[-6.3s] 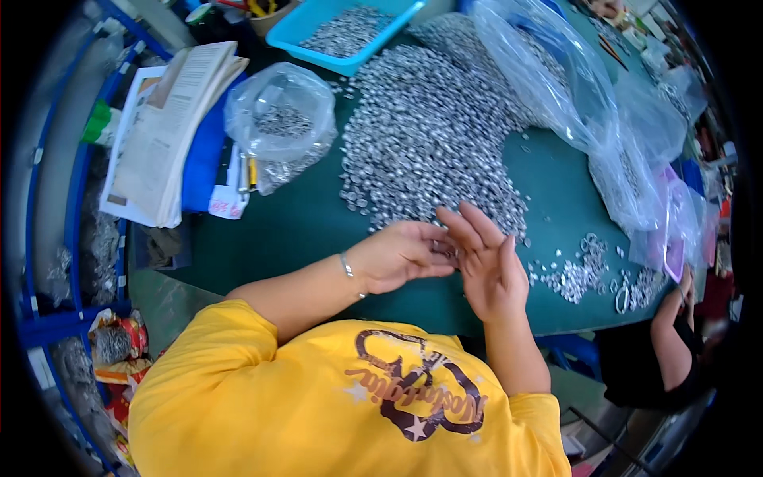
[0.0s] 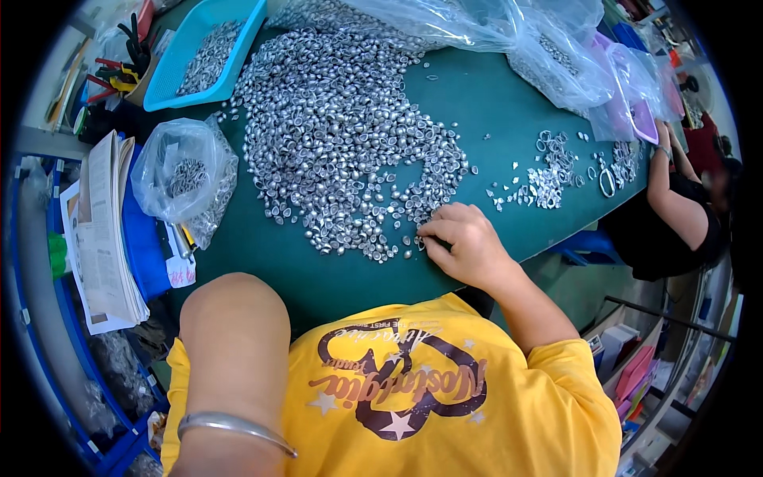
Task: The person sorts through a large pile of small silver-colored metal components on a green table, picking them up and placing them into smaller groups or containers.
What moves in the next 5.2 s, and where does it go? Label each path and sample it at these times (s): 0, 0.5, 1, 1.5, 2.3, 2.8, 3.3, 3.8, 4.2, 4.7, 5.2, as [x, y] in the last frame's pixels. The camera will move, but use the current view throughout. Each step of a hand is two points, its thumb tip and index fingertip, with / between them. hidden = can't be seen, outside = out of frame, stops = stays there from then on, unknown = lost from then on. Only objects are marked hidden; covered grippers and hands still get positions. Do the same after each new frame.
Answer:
small silver metal shell piece: [421, 240] [418, 242] [440, 217] [453, 200] [446, 187] [450, 187] [448, 189] [448, 190] [449, 187] [443, 191] [442, 194]
right hand: [431, 240]/[425, 234] [426, 245]/[424, 238] [437, 225]/[436, 212] [458, 208]/[455, 193] [456, 190]/[455, 179] [463, 192]/[465, 182] [456, 195]/[464, 185] [455, 196]/[457, 184] [455, 197]/[456, 182] [445, 199]/[454, 181] [448, 198]/[456, 193]

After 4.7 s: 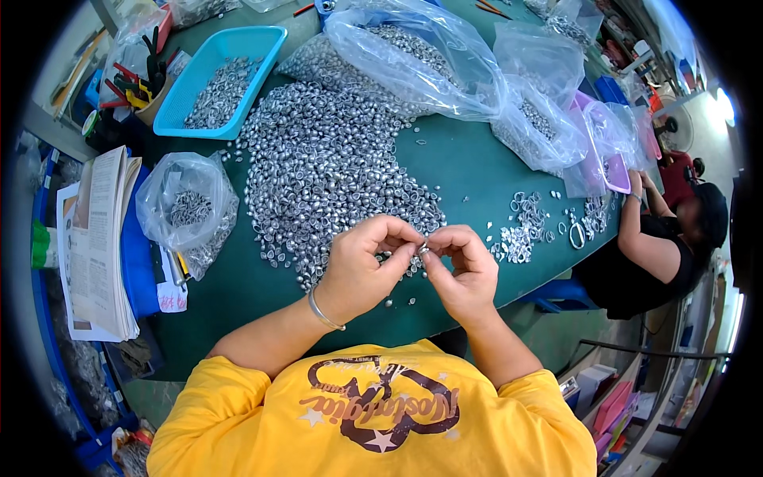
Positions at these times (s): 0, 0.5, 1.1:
left hand: [414, 250]/[413, 236] [413, 251]/[419, 241] [181, 210]/[179, 200]

